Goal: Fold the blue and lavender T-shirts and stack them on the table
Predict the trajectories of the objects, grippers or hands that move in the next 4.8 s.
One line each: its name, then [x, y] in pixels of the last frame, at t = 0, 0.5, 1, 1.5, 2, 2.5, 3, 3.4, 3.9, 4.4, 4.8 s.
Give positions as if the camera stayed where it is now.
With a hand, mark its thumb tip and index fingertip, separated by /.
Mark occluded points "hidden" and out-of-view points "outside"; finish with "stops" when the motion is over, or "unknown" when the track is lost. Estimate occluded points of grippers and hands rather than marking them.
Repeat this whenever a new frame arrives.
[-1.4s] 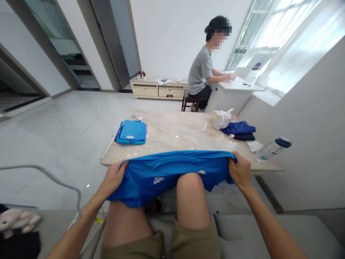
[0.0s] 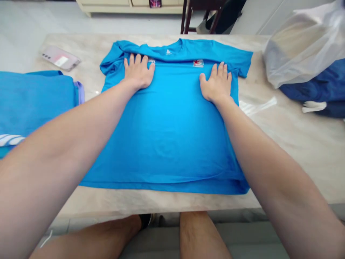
bright blue T-shirt with white logos: [170, 119] [169, 135] [166, 169] [173, 131] [171, 137] stops
left hand: [149, 58]/[145, 71] [146, 108]/[139, 94] [147, 149]/[142, 128] [154, 72]/[149, 60] [79, 232]/[90, 213] outside unknown
right hand: [208, 69]/[216, 68] [203, 114]/[215, 101] [206, 145]/[211, 128] [200, 74]/[208, 62] outside/[223, 225] unknown

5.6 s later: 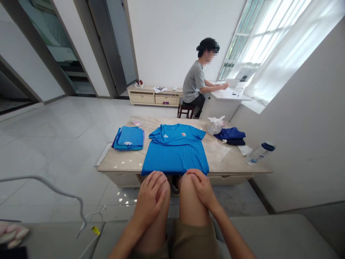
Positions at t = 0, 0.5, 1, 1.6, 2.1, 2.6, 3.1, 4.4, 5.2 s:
left hand: [163, 188]/[167, 178] [171, 186]/[176, 178] [170, 175]/[174, 174] [153, 176]/[159, 173] [167, 179]/[171, 175] [157, 177]/[162, 174] [160, 177]/[165, 174] [161, 176]/[166, 174] [155, 177]/[161, 174]

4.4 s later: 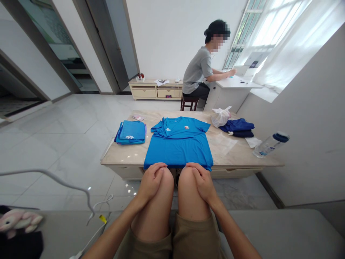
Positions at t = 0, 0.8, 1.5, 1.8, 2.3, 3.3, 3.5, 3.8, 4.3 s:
bright blue T-shirt with white logos: [179, 141] [179, 141] [179, 141] [179, 141] [180, 138] [178, 134] [177, 142] [177, 143] [179, 129]
left hand: [161, 169]/[167, 167] [155, 170]/[161, 167] [155, 171]/[161, 168] [162, 159]/[165, 162] [164, 147]/[163, 140] [163, 143]/[162, 138] [161, 155]/[161, 150] [161, 149]/[162, 143] [166, 125]/[164, 121]
right hand: [193, 167]/[186, 166] [196, 167]/[188, 166] [193, 168]/[186, 167] [188, 158]/[183, 161] [190, 149]/[192, 143] [189, 144]/[192, 139] [191, 154]/[194, 150] [192, 150]/[194, 144] [189, 125]/[191, 121]

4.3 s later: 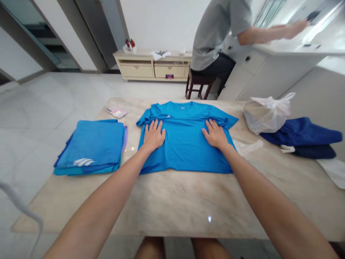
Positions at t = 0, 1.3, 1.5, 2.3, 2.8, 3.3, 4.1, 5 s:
bright blue T-shirt with white logos: [185, 137] [188, 201] [189, 201] [179, 207] [186, 195] [188, 189] [196, 194] [185, 189]
left hand: [164, 131]/[161, 123] [148, 195]/[153, 177] [148, 196]/[153, 178] [147, 196]/[154, 178] [145, 195]/[152, 180] [135, 168]/[134, 169] [176, 191]/[176, 172] [153, 158]/[150, 148]
right hand: [203, 131]/[206, 123] [252, 171]/[262, 175] [257, 173]/[259, 174] [219, 170]/[213, 162] [221, 181]/[219, 166] [247, 187]/[248, 173] [248, 188]/[246, 176] [246, 173]/[243, 168]

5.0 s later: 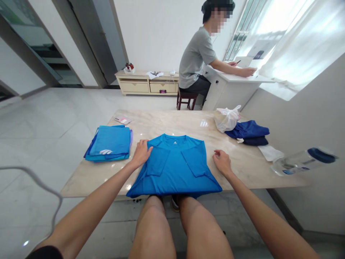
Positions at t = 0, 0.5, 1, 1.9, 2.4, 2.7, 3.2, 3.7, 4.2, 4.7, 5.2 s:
bright blue T-shirt with white logos: [175, 169] [175, 171] [175, 167] [172, 169] [172, 173] [172, 156] [172, 151] stops
left hand: [152, 148]/[149, 142] [154, 143]/[148, 140] [152, 141]/[150, 139] [131, 154]/[133, 153] [145, 177]/[143, 166] [152, 152]/[150, 143] [153, 186]/[156, 184] outside/[141, 245] outside outside outside
right hand: [215, 155]/[214, 153] [195, 142]/[199, 144] [197, 140]/[199, 139] [216, 162]/[208, 159] [201, 176]/[202, 166] [194, 152]/[197, 143] [205, 184]/[199, 180] outside/[205, 253] outside/[223, 241] outside/[230, 243] outside/[242, 241]

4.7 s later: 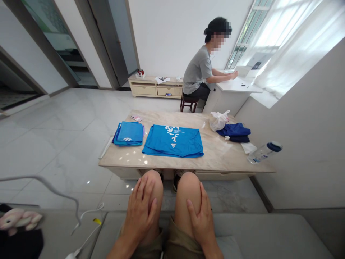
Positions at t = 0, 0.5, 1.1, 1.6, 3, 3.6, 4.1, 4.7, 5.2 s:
bright blue T-shirt with white logos: [174, 141] [174, 141] [174, 141] [173, 141] [174, 149] [168, 150] [170, 150] [168, 149] [164, 148]
left hand: [152, 198]/[153, 179] [154, 198]/[154, 180] [153, 203]/[153, 184] [168, 169]/[170, 170] [197, 158]/[192, 154] [157, 145]/[158, 149] [159, 151]/[160, 150] [150, 151]/[147, 149] [149, 160]/[148, 158]
right hand: [190, 201]/[201, 184] [200, 202]/[209, 186] [165, 147]/[165, 149] [197, 147]/[197, 149] [196, 145]/[197, 145] [170, 140]/[170, 139] [173, 141]/[173, 135] [170, 130]/[173, 130] [172, 161]/[167, 156]

